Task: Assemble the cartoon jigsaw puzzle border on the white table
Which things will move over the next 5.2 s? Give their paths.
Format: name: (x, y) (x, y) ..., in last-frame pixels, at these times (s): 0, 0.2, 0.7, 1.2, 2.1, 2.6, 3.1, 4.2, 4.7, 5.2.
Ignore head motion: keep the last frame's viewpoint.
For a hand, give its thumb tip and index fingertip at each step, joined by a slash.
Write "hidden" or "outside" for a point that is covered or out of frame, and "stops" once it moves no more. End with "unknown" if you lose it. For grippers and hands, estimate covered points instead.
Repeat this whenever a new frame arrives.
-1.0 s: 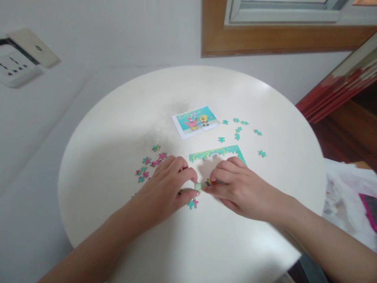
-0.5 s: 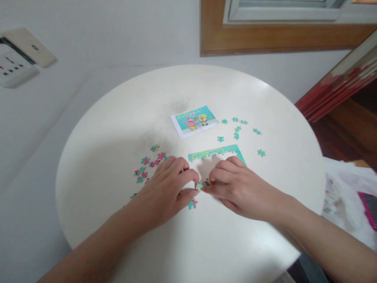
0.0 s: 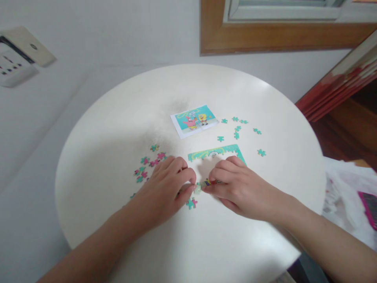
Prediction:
left hand: (191, 184)/(191, 187) (191, 187)/(194, 183) (194, 190)/(194, 186) (193, 188)/(196, 181) (190, 187)/(194, 186) (187, 181)/(190, 178) (191, 203)/(183, 186) (187, 173)/(191, 174) (187, 170)/(192, 171) (187, 166)/(190, 167)
right hand: (213, 192)/(204, 192) (212, 192)/(204, 192) (212, 192)/(205, 193) (211, 192)/(205, 192) (212, 192)/(205, 193) (213, 192)/(205, 193) (214, 192)/(205, 192) (211, 190)/(204, 189) (257, 138)/(245, 135) (232, 145)/(221, 138)

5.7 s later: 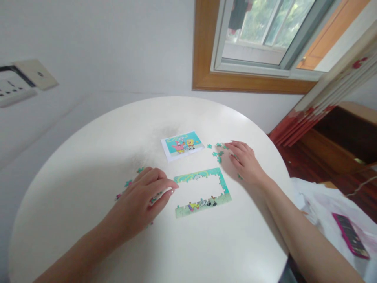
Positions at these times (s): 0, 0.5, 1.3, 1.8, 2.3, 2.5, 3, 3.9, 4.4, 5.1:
left hand: (170, 190)/(175, 191) (171, 189)/(175, 189) (163, 181)/(168, 179) (164, 182)/(169, 180) (165, 183)/(170, 182) (164, 183)/(169, 182) (165, 184)/(170, 182) (164, 184)/(169, 181) (166, 186)/(171, 183) (166, 187)/(171, 184)
right hand: (232, 155)/(224, 146) (233, 160)/(221, 155) (242, 158)/(237, 155) (242, 158)/(236, 156) (242, 157)/(236, 155) (241, 157)/(237, 154) (240, 157)/(236, 155) (238, 169)/(239, 169) (225, 163)/(218, 159) (225, 162)/(225, 159)

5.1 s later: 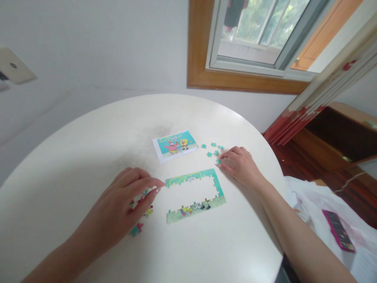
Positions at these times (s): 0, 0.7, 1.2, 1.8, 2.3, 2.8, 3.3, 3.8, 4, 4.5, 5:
teal puzzle piece: (209, 154) (209, 154) (209, 154) (209, 154) (209, 154) (209, 154) (218, 146) (217, 146) (216, 145) (191, 171) (177, 182)
left hand: (156, 191)/(162, 188) (154, 191)/(162, 188) (156, 192)/(163, 190) (157, 191)/(164, 190) (170, 174)/(176, 174) (167, 173)/(173, 174) (166, 173)/(173, 173) (166, 174)/(173, 175) (167, 175)/(173, 175) (179, 181)/(184, 176) (174, 179)/(174, 185)
right hand: (220, 163)/(220, 160) (228, 160)/(218, 159) (226, 161)/(217, 158) (227, 158)/(221, 155) (217, 153)/(208, 150) (214, 154)/(213, 154) (218, 145)/(220, 149) (220, 144)/(218, 142) (219, 144)/(216, 143) (193, 172)/(197, 170) (183, 182)/(181, 184)

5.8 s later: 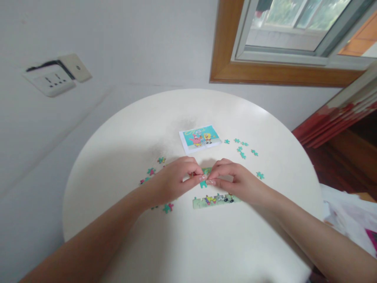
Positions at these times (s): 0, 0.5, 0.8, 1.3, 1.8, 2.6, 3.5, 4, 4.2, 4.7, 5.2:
teal puzzle piece: (203, 183) (202, 180) (194, 193) stops
left hand: (204, 176)/(198, 184) (198, 177)/(194, 186) (191, 188)/(184, 197) (192, 191)/(187, 199) (192, 193)/(186, 200) (191, 195)/(191, 194) (190, 193)/(193, 191) (189, 192)/(192, 191) (184, 198)/(192, 193) (185, 196)/(192, 193) (191, 206)/(194, 192)
right hand: (209, 182)/(207, 187) (211, 180)/(206, 183) (211, 194)/(202, 197) (208, 208)/(200, 211) (209, 209)/(199, 210) (208, 209)/(200, 210) (208, 209)/(200, 210) (208, 209)/(199, 210) (208, 209)/(200, 211) (208, 208)/(197, 211) (241, 155)/(231, 155)

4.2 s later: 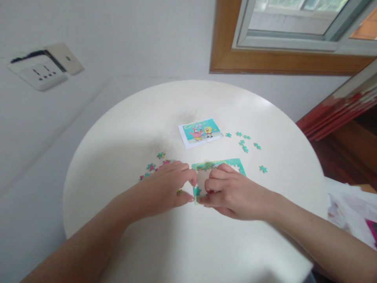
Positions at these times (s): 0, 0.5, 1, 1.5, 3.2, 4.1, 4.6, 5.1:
teal puzzle piece: (228, 134) (228, 134) (228, 134) (228, 134) (228, 134) (229, 134) (230, 134) (207, 165)
left hand: (185, 193)/(193, 188) (185, 191)/(193, 187) (192, 201)/(195, 186) (190, 197)/(195, 187) (190, 168)/(190, 159) (190, 163)/(193, 155) (190, 163)/(194, 155) (193, 166)/(197, 159)
right hand: (210, 204)/(201, 206) (209, 203)/(198, 206) (244, 148)/(232, 149) (250, 147)/(240, 148) unknown

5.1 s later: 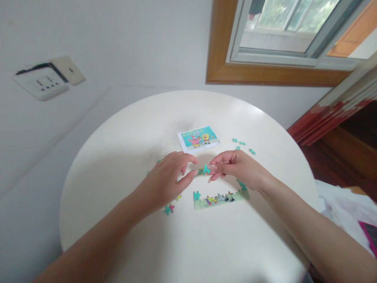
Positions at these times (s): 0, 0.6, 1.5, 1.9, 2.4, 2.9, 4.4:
teal puzzle piece: (197, 195) (197, 195) (197, 195) (197, 196) (196, 196) (197, 195) (231, 149)
teal puzzle piece: (206, 170) (197, 174) (196, 175) (193, 214) (190, 216) hidden (199, 205)
left hand: (193, 172)/(196, 165) (197, 176)/(197, 179) (192, 172)/(188, 180) (191, 207)/(190, 217) (186, 208)/(182, 220) unknown
right hand: (208, 168)/(208, 172) (204, 174)/(203, 177) (201, 194)/(198, 195) (201, 194)/(200, 196) (200, 193)/(199, 195) (204, 193)/(200, 194) (235, 144)/(231, 144)

